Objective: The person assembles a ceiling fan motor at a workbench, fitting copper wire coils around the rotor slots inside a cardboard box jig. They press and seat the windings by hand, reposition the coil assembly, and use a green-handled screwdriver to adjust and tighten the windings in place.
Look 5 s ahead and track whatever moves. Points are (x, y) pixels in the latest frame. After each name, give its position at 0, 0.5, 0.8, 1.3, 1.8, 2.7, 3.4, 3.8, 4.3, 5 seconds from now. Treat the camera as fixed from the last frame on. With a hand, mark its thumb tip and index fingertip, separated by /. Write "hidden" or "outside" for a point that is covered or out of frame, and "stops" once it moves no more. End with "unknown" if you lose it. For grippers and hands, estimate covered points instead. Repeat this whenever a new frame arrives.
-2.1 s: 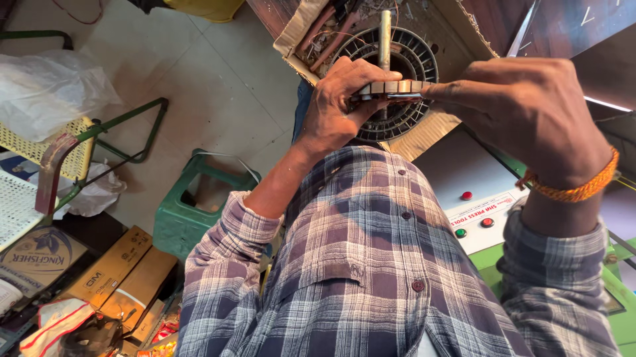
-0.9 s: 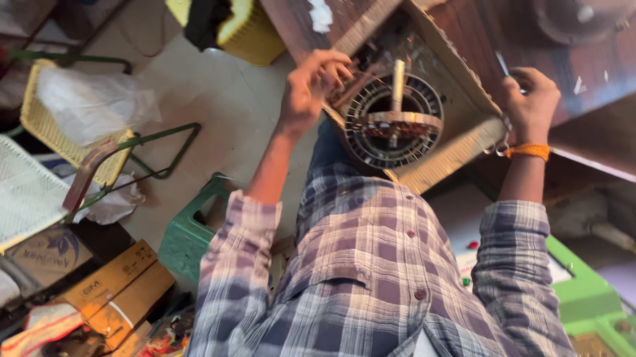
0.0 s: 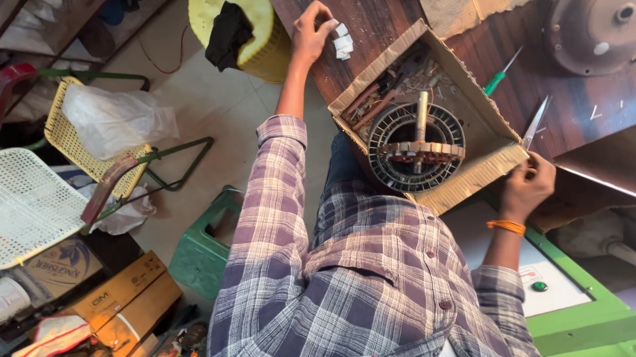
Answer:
metal scissors: (531, 131) (535, 158) (532, 180) (529, 258) (445, 251) (528, 179) (537, 122) stops
small white insulation paper piece: (338, 29) (338, 54) (338, 70) (418, 176) (439, 193) (432, 192) (432, 214) (428, 199) (419, 191) (419, 182)
right hand: (528, 152)/(531, 144) (513, 165)/(527, 157) (510, 188)/(538, 172) (470, 250)/(471, 228) (418, 279)/(407, 232) (509, 185)/(525, 173) (431, 212)/(439, 206) (434, 204)/(435, 204) (425, 193)/(428, 187) (427, 181)/(427, 177)

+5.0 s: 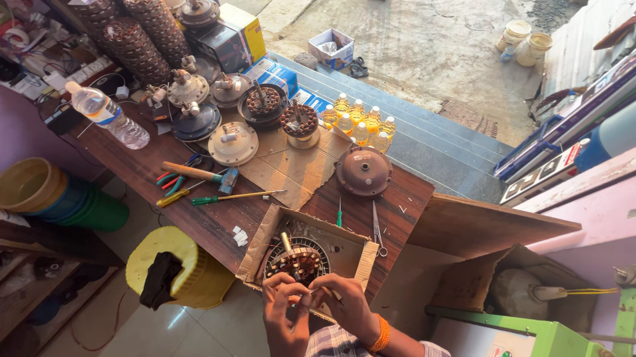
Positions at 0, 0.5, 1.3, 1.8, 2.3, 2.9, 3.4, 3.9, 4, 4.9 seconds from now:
small white insulation paper piece: (309, 292) (315, 292) (309, 297) (299, 314) (322, 327) (335, 329) (318, 266) (310, 270) (307, 270) (300, 268)
left hand: (309, 294)/(307, 289) (312, 295)/(314, 291) (307, 300)/(305, 297) (297, 315)/(299, 310) (317, 330)/(319, 313) (330, 332)/(327, 323) (299, 290)/(287, 264) (296, 280)/(288, 256) (296, 280)/(289, 257) (300, 273)/(296, 262)
right hand: (319, 290)/(316, 286) (318, 293)/(319, 289) (314, 298)/(313, 293) (302, 319)/(304, 311) (327, 323)/(328, 322) (337, 328)/(341, 324) (324, 264)/(330, 254) (319, 267)/(310, 265) (315, 267)/(308, 264) (313, 272)/(299, 268)

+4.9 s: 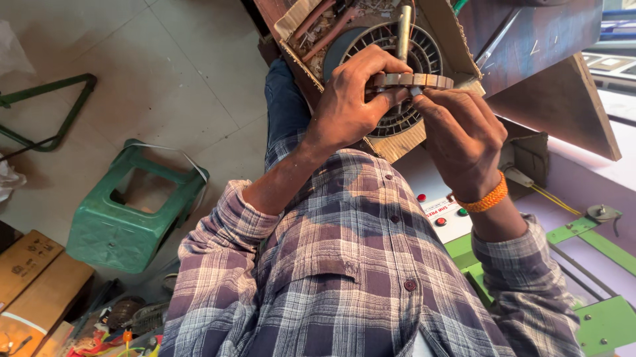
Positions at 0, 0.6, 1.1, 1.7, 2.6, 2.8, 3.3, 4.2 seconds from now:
fan motor stator with copper coils and shaft: (407, 82) (401, 80) (395, 89) (372, 120) (374, 121) (375, 121) (375, 122) (380, 120)
small white insulation paper piece: (415, 92) (411, 88) (402, 98) hidden hidden hidden hidden hidden
left hand: (401, 92)/(405, 72) (401, 99)/(398, 67) (383, 105)/(392, 77) (377, 135)/(375, 107) (376, 137)/(368, 111) (373, 134)/(371, 113) (370, 142)/(370, 122) (371, 131)/(375, 125)
right hand: (427, 107)/(419, 96) (419, 99)/(414, 90) (405, 97)/(421, 94) (379, 133)/(391, 103) (384, 136)/(388, 112) (384, 137)/(391, 116) (393, 135)/(396, 113) (385, 135)/(394, 120)

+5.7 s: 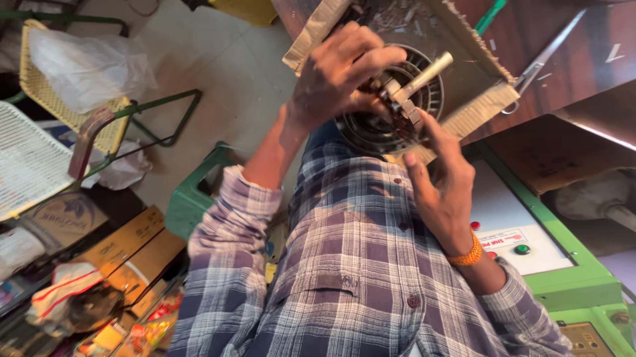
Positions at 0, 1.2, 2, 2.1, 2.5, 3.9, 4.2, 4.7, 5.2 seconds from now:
fan motor stator with copper coils and shaft: (399, 101) (425, 63) (413, 76) (413, 78) (412, 80) (420, 79) (420, 80) (418, 84) (429, 78)
short green-handled screwdriver: (490, 17) (491, 9) (615, 115) (568, 134) (505, 109) (511, 117) (584, 131) outside outside
left hand: (392, 109)/(398, 47) (406, 87)/(421, 50) (398, 95)/(425, 58) (396, 94)/(423, 58) (394, 91)/(420, 59) (420, 97)/(429, 62) (417, 96)/(425, 57) (403, 98)/(410, 72) (418, 94)/(423, 62)
right hand: (408, 153)/(422, 114) outside (588, 121)/outside (545, 125)/outside (487, 99)/(572, 80) (497, 116)/(524, 108) (577, 137)/(611, 114) outside outside

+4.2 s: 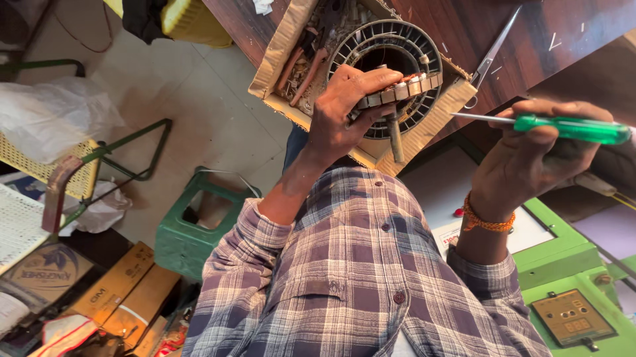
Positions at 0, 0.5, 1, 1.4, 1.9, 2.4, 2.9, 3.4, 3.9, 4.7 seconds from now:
fan motor stator with copper coils and shaft: (394, 93) (392, 96) (401, 89) (405, 87) (398, 93) (394, 94) (393, 93) (395, 96) (393, 98) (391, 104)
short green-handled screwdriver: (552, 126) (381, 16) (373, 19) (490, 140) (415, 162) (462, 135) (468, 136) (422, 159) (426, 159) (506, 172)
left hand: (392, 108)/(395, 72) (380, 111)/(382, 86) (393, 104)/(393, 76) (394, 102)/(406, 71) (386, 109)/(405, 73) (386, 110)/(403, 74) (386, 109)/(402, 72) (382, 109)/(401, 78) (381, 114)/(397, 83) (379, 117)/(381, 100)
right hand: (547, 132)/(571, 105) (447, 9)/(428, 8) (436, 4)/(428, 7) (476, 138)/(502, 122) (395, 145)/(427, 155) (441, 117)/(458, 123) (446, 123)/(464, 123) (400, 141)/(432, 146) (410, 135)/(432, 145) (501, 173)/(498, 171)

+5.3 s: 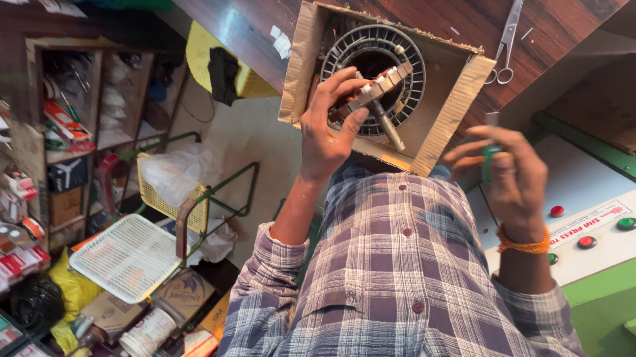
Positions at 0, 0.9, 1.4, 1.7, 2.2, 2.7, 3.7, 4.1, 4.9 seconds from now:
fan motor stator with copper coils and shaft: (374, 91) (389, 109) (391, 110) (392, 109) (388, 107) (394, 104) (376, 91) (355, 88) (375, 91)
short green-handled screwdriver: (491, 157) (399, 129) (390, 134) (389, 134) (390, 134) (396, 96) (410, 9) hidden hidden
left hand: (367, 111)/(357, 73) (392, 139)/(378, 104) (383, 134)/(384, 106) (382, 133)/(385, 105) (379, 133)/(386, 104) (382, 131)/(391, 102) (380, 121)/(367, 103) (378, 120)/(362, 100) (384, 115)/(370, 99)
right hand: (499, 151)/(479, 128) (409, 139)/(399, 124) (398, 142)/(390, 130) (398, 143)/(386, 128) (398, 139)/(388, 137) (400, 130)/(390, 130) outside (370, 95)/(359, 84) (405, 102)/(394, 88)

